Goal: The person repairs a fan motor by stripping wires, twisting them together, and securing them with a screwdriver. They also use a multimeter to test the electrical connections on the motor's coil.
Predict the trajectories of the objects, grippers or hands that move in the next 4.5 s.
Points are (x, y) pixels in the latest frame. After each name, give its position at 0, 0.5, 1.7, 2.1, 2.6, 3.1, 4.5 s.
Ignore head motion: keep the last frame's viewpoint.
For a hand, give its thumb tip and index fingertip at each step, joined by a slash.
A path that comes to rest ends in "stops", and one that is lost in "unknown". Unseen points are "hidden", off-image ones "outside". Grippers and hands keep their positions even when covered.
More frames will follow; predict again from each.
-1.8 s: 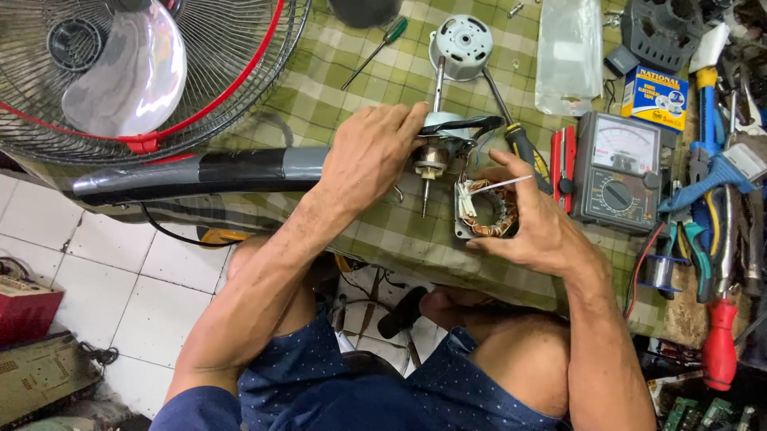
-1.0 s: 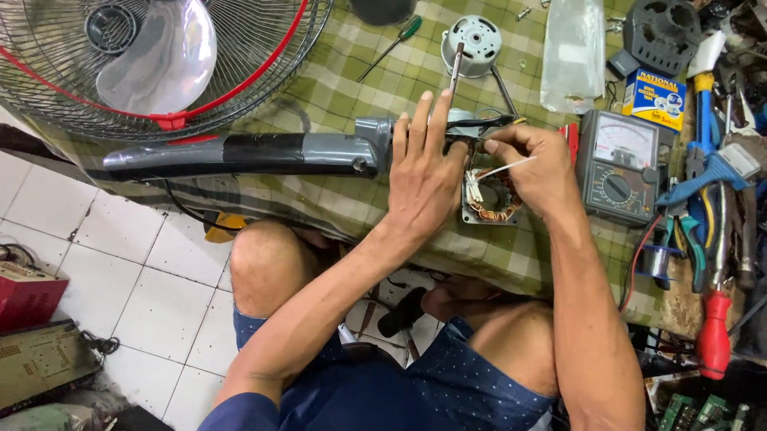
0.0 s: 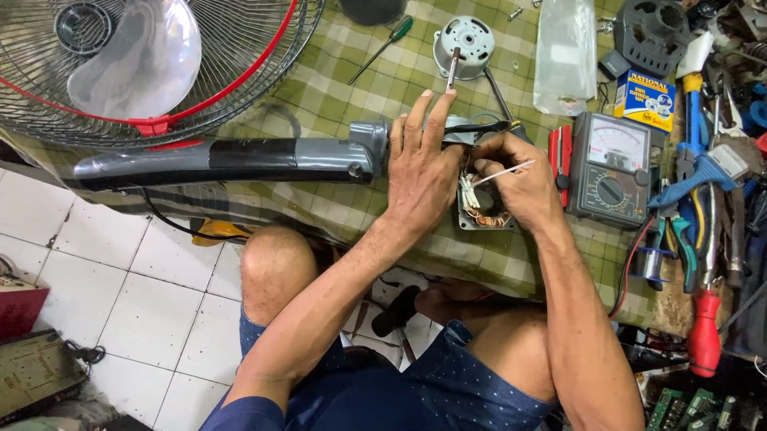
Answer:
left hand: (456, 152)/(452, 163) (461, 150)/(456, 157) (457, 188)/(453, 174) (459, 177)/(459, 169) (458, 144)/(451, 113) (461, 140)/(451, 114) (461, 149)/(453, 118)
right hand: (478, 161)/(472, 151) (477, 165)/(472, 154) (481, 133)/(488, 130) (479, 148)/(485, 135) (481, 148)/(475, 146) (470, 148)/(472, 147) (480, 142)/(477, 132)

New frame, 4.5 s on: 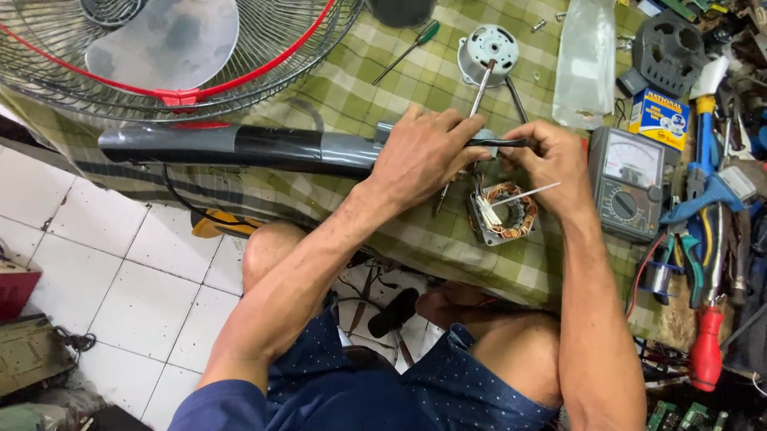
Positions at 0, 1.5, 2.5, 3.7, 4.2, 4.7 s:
black-sleeved bundle of colored motor wires: (481, 165) (479, 171) (479, 164) (477, 180) stops
left hand: (488, 154)/(481, 123) (485, 153)/(479, 123) (478, 142)/(471, 111) (463, 192)/(469, 183) (468, 181)/(477, 187) (469, 164)/(474, 176)
right hand: (504, 149)/(502, 139) (472, 187)/(479, 200) (503, 145)/(496, 122) (495, 176)/(491, 172) (480, 191)/(479, 197) (477, 187)/(477, 193)

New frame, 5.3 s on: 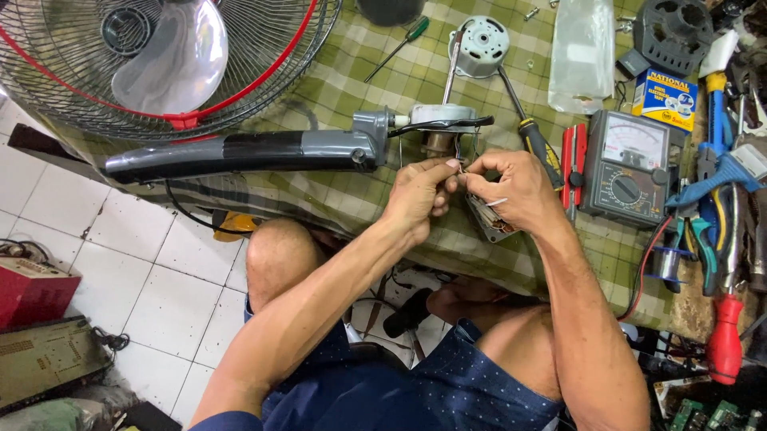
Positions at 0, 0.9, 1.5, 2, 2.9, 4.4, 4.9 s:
left hand: (456, 164)/(460, 163) (456, 154)/(455, 165) (464, 166)/(466, 174) (467, 168)/(471, 172) (468, 170)/(474, 171) (458, 177)/(467, 173) (462, 177)/(466, 170)
right hand: (461, 178)/(465, 181) (460, 176)/(464, 178) (466, 151)/(470, 145) (461, 146)/(486, 138) (468, 139)/(491, 126) (487, 191)/(489, 171) (474, 182)/(481, 153)

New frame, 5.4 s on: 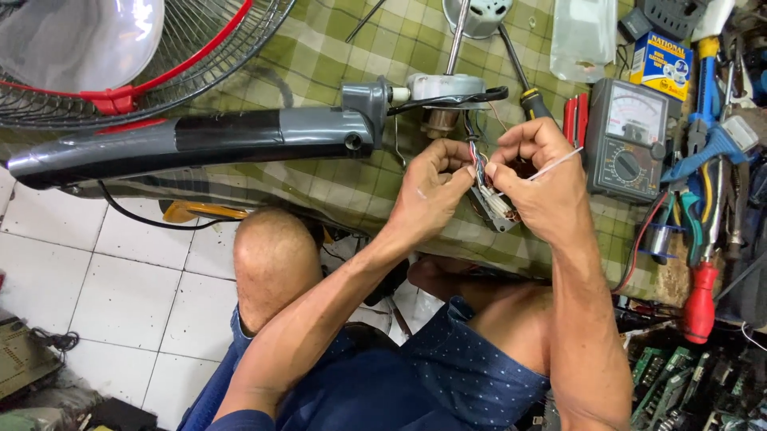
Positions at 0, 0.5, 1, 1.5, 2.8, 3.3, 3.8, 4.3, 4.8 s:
left hand: (473, 169)/(476, 154) (472, 170)/(478, 157) (473, 175)/(477, 159) (474, 173)/(476, 157) (466, 160)/(484, 156) (473, 165)/(492, 150) (476, 169)/(488, 155) (469, 169)/(478, 164) (470, 171)/(471, 160)
right hand: (490, 170)/(501, 142) (495, 170)/(501, 135) (524, 140)/(515, 141) (489, 179)/(480, 175) (485, 175)/(481, 177) (490, 173)/(488, 180) (499, 182)/(488, 184) (500, 181)/(493, 179) (498, 183)/(488, 184)

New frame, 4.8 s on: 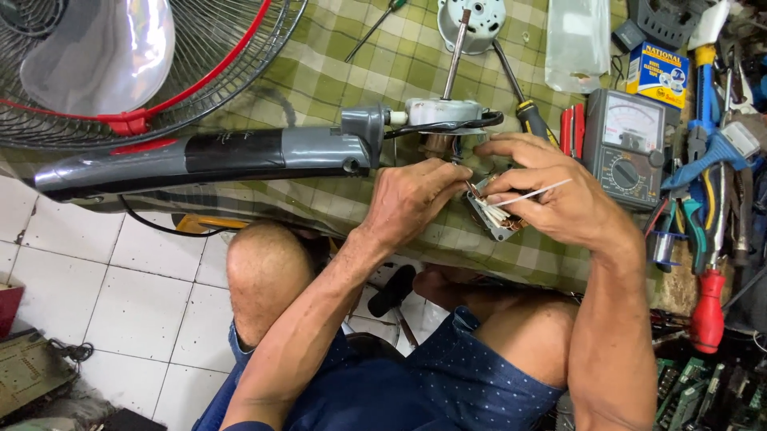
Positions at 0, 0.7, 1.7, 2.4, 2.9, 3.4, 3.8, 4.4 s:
left hand: (465, 183)/(465, 172) (461, 183)/(462, 184) (455, 175)/(454, 163) (455, 174)/(454, 167) (460, 186)/(467, 188) stops
right hand: (491, 195)/(482, 196) (487, 191)/(481, 190) (482, 179)/(484, 179) (472, 174)/(477, 184) (462, 177)/(468, 178) stops

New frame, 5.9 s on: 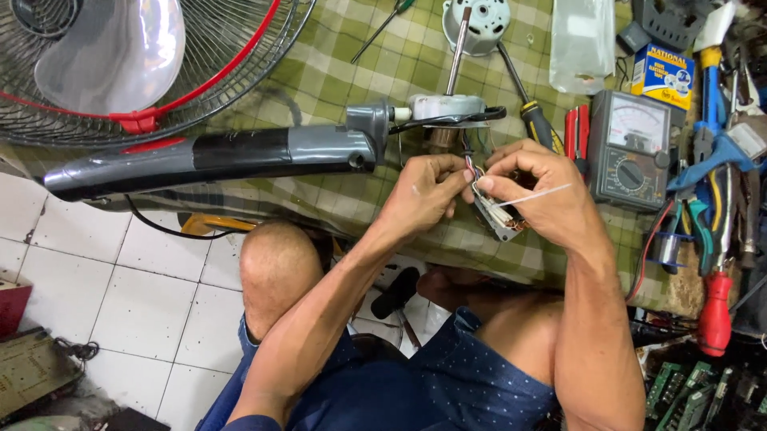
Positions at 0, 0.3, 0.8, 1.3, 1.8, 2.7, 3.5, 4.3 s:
left hand: (471, 173)/(476, 172) (467, 175)/(476, 175) (467, 176)/(473, 180) (468, 176)/(470, 185) (474, 173)/(477, 189) (468, 180)/(470, 192) (465, 178)/(472, 190) (469, 182)/(473, 184)
right hand: (481, 183)/(488, 179) (480, 191)/(486, 184) (482, 190)/(480, 186) (487, 178)/(483, 176) (464, 215)/(484, 181) (484, 198)/(486, 192) (474, 186)/(478, 190) (487, 186)/(490, 177)

